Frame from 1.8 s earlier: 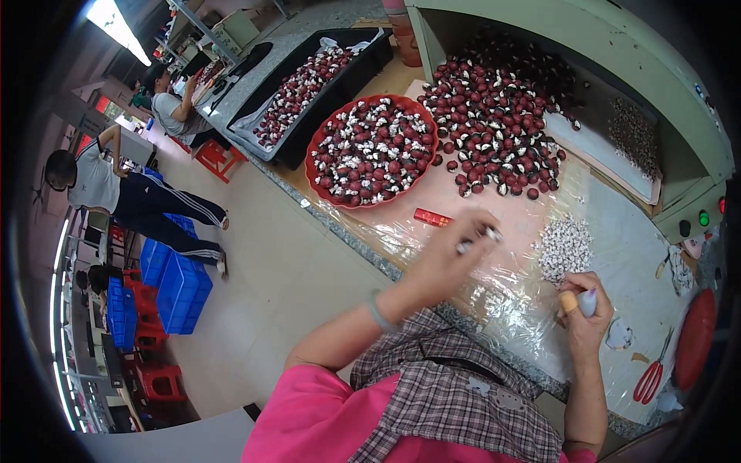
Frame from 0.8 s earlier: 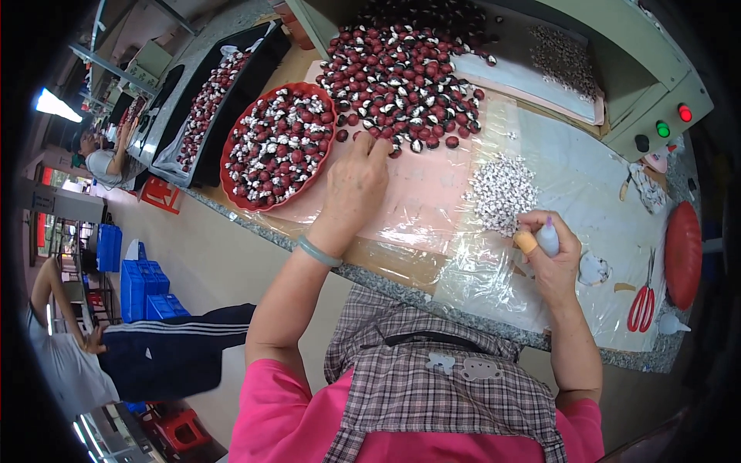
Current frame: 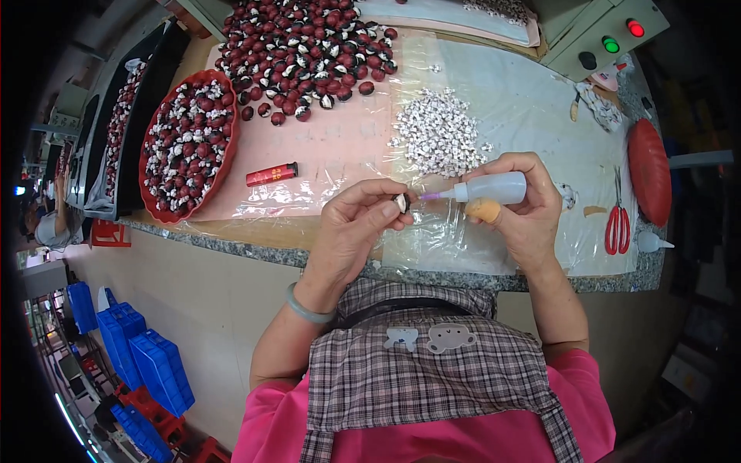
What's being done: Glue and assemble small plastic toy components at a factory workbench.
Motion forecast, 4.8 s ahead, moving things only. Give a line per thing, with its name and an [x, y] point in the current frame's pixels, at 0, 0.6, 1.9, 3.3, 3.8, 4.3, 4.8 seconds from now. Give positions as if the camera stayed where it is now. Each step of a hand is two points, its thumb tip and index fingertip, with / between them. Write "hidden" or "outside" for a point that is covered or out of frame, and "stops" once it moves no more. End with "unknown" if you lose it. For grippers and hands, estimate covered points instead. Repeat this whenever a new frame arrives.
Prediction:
glue bottle with purple nozzle: [491, 189] [488, 200] [533, 172] [491, 190] [488, 192] [478, 209] [472, 208]
right hand: [470, 202]/[488, 167] [476, 207]/[487, 159] [526, 185]/[531, 158] [481, 196]/[477, 179] [470, 202]/[468, 184] [443, 215]/[439, 202] [444, 224]/[435, 205]

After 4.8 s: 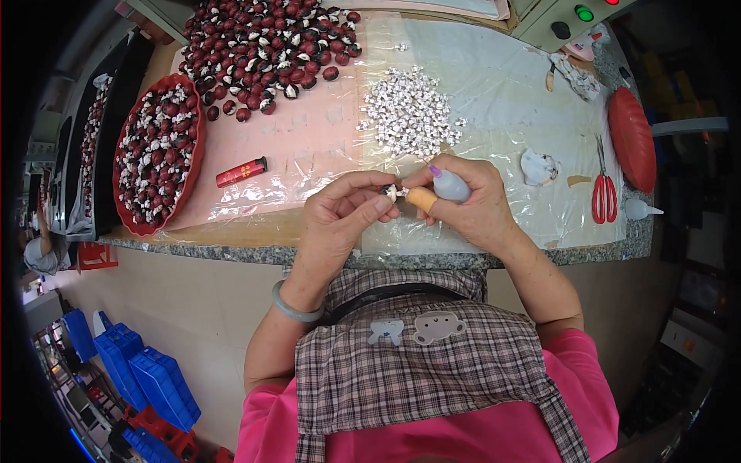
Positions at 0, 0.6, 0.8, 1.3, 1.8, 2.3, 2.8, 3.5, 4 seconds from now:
glue bottle with purple nozzle: [449, 185] [438, 193] [446, 188] [456, 186] [460, 162] [473, 166] [473, 178] [476, 181] [496, 139]
maroon, black and white toy body: [267, 106] [267, 106] [267, 106] [267, 105] [337, 148] [379, 187] [383, 190] [386, 190] [379, 189]
left hand: [384, 198]/[389, 177] [385, 203]/[387, 181] [382, 193]/[386, 170] [277, 110]/[257, 102] [329, 151]/[340, 133] [371, 191]/[381, 170] [380, 197]/[385, 173] [383, 199]/[391, 173] [371, 193]/[383, 172]
right hand: [422, 204]/[410, 186] [405, 198]/[402, 190] [413, 201]/[404, 171] [422, 200]/[421, 174] [453, 173]/[450, 147] [459, 175]/[468, 129] [468, 183]/[474, 129] [467, 190]/[475, 138] [481, 150]/[485, 125]

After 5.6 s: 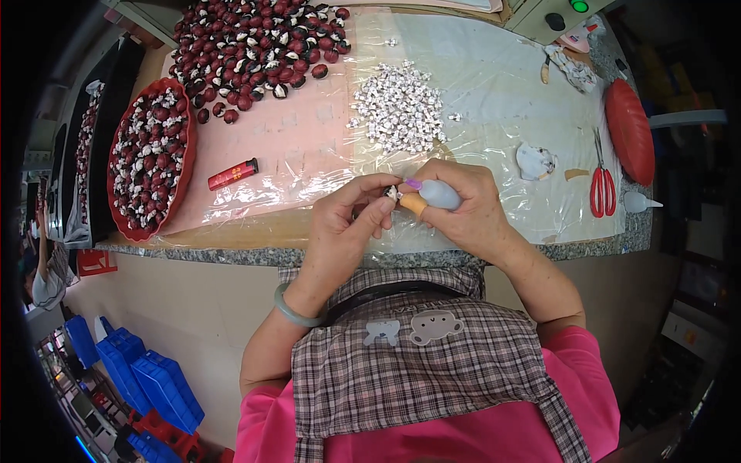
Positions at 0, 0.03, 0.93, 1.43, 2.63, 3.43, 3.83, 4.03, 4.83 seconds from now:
glue bottle with purple nozzle: [438, 193] [436, 194] [460, 184] [467, 182] [470, 176] [476, 177] [502, 128] [492, 120] [468, 117]
maroon, black and white toy body: [230, 116] [230, 116] [230, 116] [255, 118] [376, 188] [376, 188] [368, 188] stops
left hand: [391, 202]/[399, 180] [390, 202]/[398, 180] [161, 136]/[162, 118] [259, 121]/[258, 101] [370, 193]/[376, 170] [370, 192]/[378, 171] [361, 194]/[371, 170] [362, 194]/[372, 169] [367, 191]/[375, 171]
right hand: [407, 201]/[414, 190] [406, 201]/[412, 191] [429, 194]/[428, 172] [436, 195]/[442, 162] [460, 184]/[469, 128] [463, 188]/[474, 137] [487, 136]/[491, 111] [475, 127]/[475, 108] [456, 124]/[456, 110]

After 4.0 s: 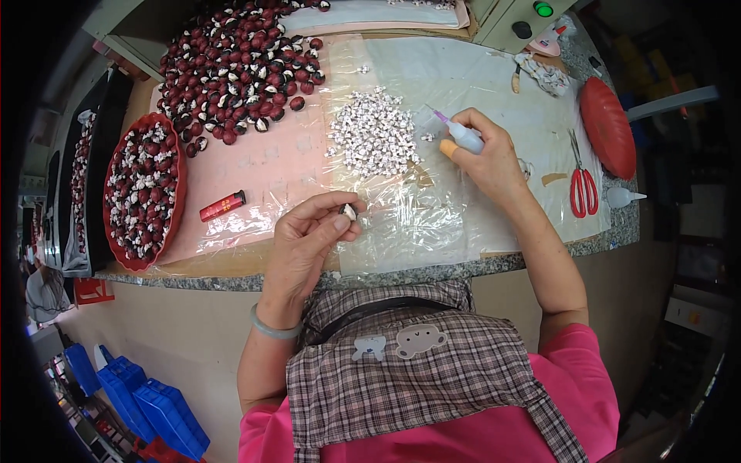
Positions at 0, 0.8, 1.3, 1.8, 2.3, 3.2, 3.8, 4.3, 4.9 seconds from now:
glue bottle with purple nozzle: [464, 137] [441, 136] [446, 166] [425, 206] [422, 216] [427, 211] [432, 178] [432, 174] [428, 192]
maroon, black and white toy body: [347, 212] [351, 210] [354, 209] [365, 219] [370, 222] hidden hidden hidden hidden
maroon, black and white toy body: [262, 125] [262, 125] [262, 125] [262, 125] [262, 125] [261, 129] [325, 176] [340, 206] [349, 209]
small white plastic piece: hidden hidden [404, 175] [378, 218] [376, 221] hidden hidden hidden hidden
left hand: [343, 218]/[352, 195] [348, 216]/[354, 197] [352, 216]/[360, 193] [362, 224]/[368, 202] [368, 226]/[372, 204] [262, 138]/[262, 121] [322, 181]/[332, 158] [334, 212]/[343, 189] [345, 215]/[351, 193]
right hand: [448, 145]/[447, 126] [430, 143]/[430, 130] [419, 182]/[412, 172] [393, 219]/[386, 207] [387, 224]/[383, 216] [400, 222]/[393, 201] [433, 180]/[427, 156] [422, 185]/[428, 145] [425, 197]/[427, 148]

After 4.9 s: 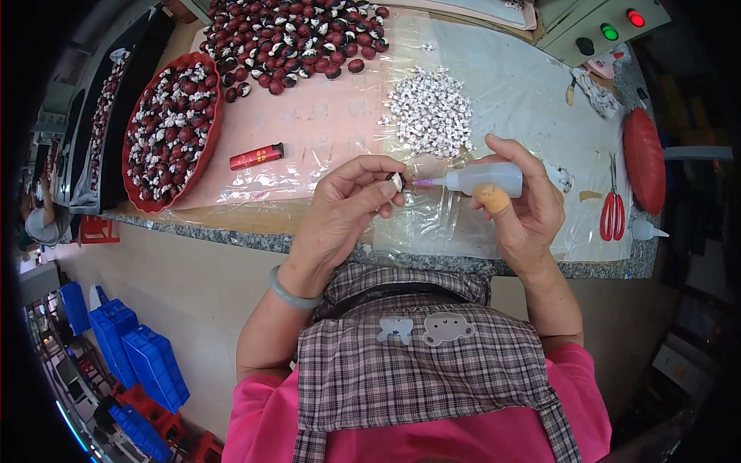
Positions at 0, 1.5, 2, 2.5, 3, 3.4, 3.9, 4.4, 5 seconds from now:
glue bottle with purple nozzle: [485, 179] [513, 154] [487, 150] [495, 159] [482, 182] [474, 191] [476, 182] [487, 186] [487, 172]
maroon, black and white toy body: [396, 182] [393, 183] [394, 184] [395, 179] [420, 194] [422, 198] [403, 174] [376, 177] [343, 180]
maroon, black and white toy body: [332, 72] [332, 72] [332, 72] [332, 72] [332, 72] [332, 72] [332, 72] [331, 71] [370, 147]
small white plastic piece: hidden hidden hidden hidden [434, 193] [427, 199] [413, 175] hidden hidden
left hand: [391, 187]/[401, 166] [385, 186]/[397, 165] [386, 187]/[398, 168] [389, 185]/[403, 163] [415, 201]/[427, 180] [418, 210]/[424, 187] [396, 181]/[407, 167] [333, 79]/[333, 61] [355, 133]/[379, 133]
right hand: [481, 184]/[492, 135] [494, 157]/[499, 137] [473, 154]/[476, 136] [488, 165]/[491, 150] [449, 191]/[445, 185] [439, 199]/[439, 193] [435, 187]/[435, 176] [452, 191]/[451, 184] [474, 185]/[480, 157]

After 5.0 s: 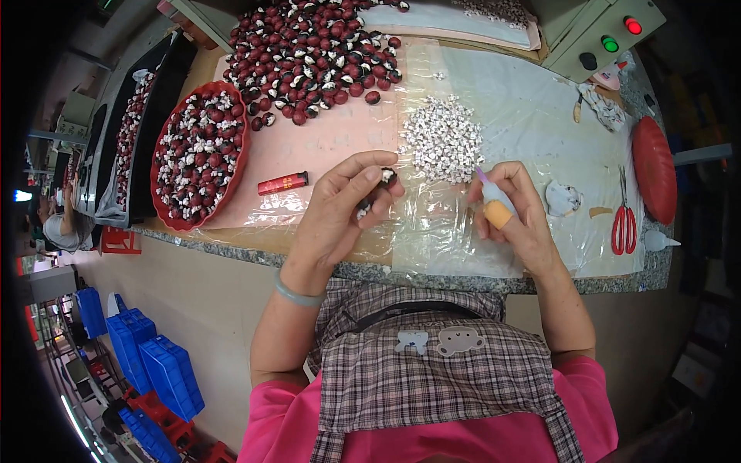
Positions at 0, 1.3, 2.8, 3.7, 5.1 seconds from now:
maroon, black and white toy body: [364, 208] [389, 213] [365, 214] [398, 226] hidden
maroon, black and white toy body: [388, 177] [420, 209] [393, 203] [426, 216] hidden
left hand: [374, 164]/[395, 163] [420, 218]/[429, 197] [389, 205]/[402, 189] [426, 223]/[433, 204] [210, 143]/[208, 128]
right hand: [484, 210]/[489, 183] [502, 213]/[507, 166] [473, 192]/[475, 174] [459, 214]/[458, 208] [472, 206]/[467, 192]

